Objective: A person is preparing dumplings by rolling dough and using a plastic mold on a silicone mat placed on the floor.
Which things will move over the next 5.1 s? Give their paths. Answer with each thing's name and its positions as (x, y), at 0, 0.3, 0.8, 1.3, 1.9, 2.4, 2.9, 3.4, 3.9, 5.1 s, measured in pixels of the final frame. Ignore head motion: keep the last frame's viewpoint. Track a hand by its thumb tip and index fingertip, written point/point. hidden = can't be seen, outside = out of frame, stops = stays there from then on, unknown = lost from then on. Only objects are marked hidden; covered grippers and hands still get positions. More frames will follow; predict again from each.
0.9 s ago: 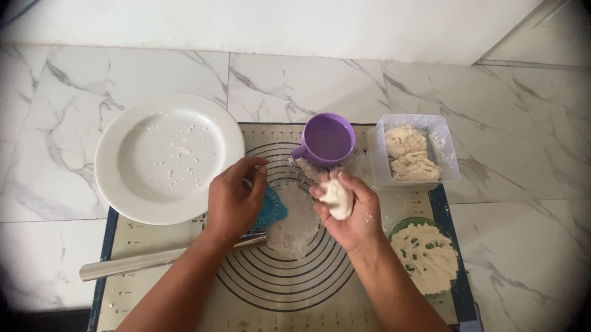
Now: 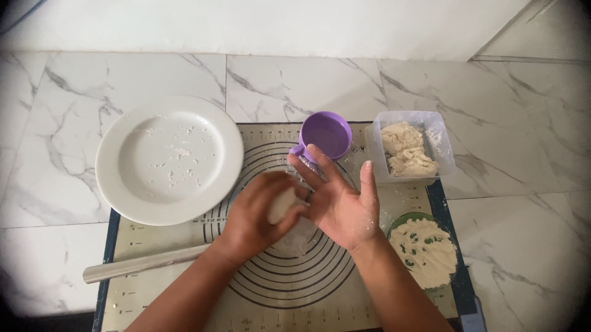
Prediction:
small white dough ball: (283, 205) (234, 172) (242, 193) (239, 196) (301, 197) (332, 207) (334, 197) (329, 193) (329, 214) (333, 195)
left hand: (302, 206)/(294, 180) (251, 169)/(240, 156) (248, 160)/(249, 176) (244, 159)/(242, 179) (264, 238)/(268, 166) (257, 194)/(262, 158) (226, 191)/(257, 155) (232, 181)/(251, 156) (255, 175)/(261, 164) (258, 159)/(274, 155)
right hand: (372, 162)/(312, 147) (369, 158)/(317, 143) (361, 156)/(320, 154) (354, 160)/(319, 162) (310, 180)/(289, 173) (329, 175)/(327, 193) (336, 177)/(327, 177) (340, 166)/(327, 176) (334, 181)/(326, 197) (336, 167)/(331, 182)

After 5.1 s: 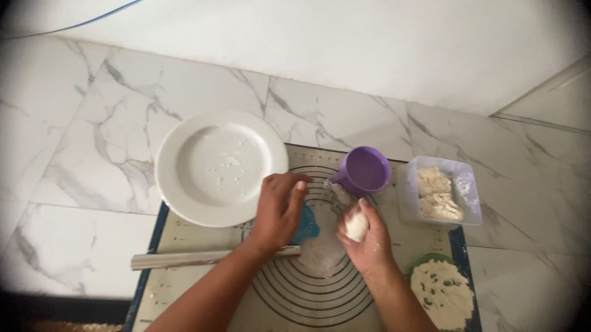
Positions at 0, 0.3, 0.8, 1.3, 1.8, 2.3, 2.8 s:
small white dough ball: (356, 226) (362, 223) (349, 235) (348, 234) (347, 217) (347, 246) (351, 233)
left hand: (299, 182)/(313, 181) (298, 182)/(312, 182) (291, 181)/(302, 182) (287, 184)/(298, 183) (291, 186)/(299, 185) (296, 193)/(296, 192) (296, 193)/(296, 194)
right hand: (364, 200)/(357, 213) (370, 209)/(356, 201) (353, 212)/(346, 225) (355, 208)/(344, 219) (362, 204)/(344, 195) (348, 221)/(348, 230) (353, 218)/(347, 208)

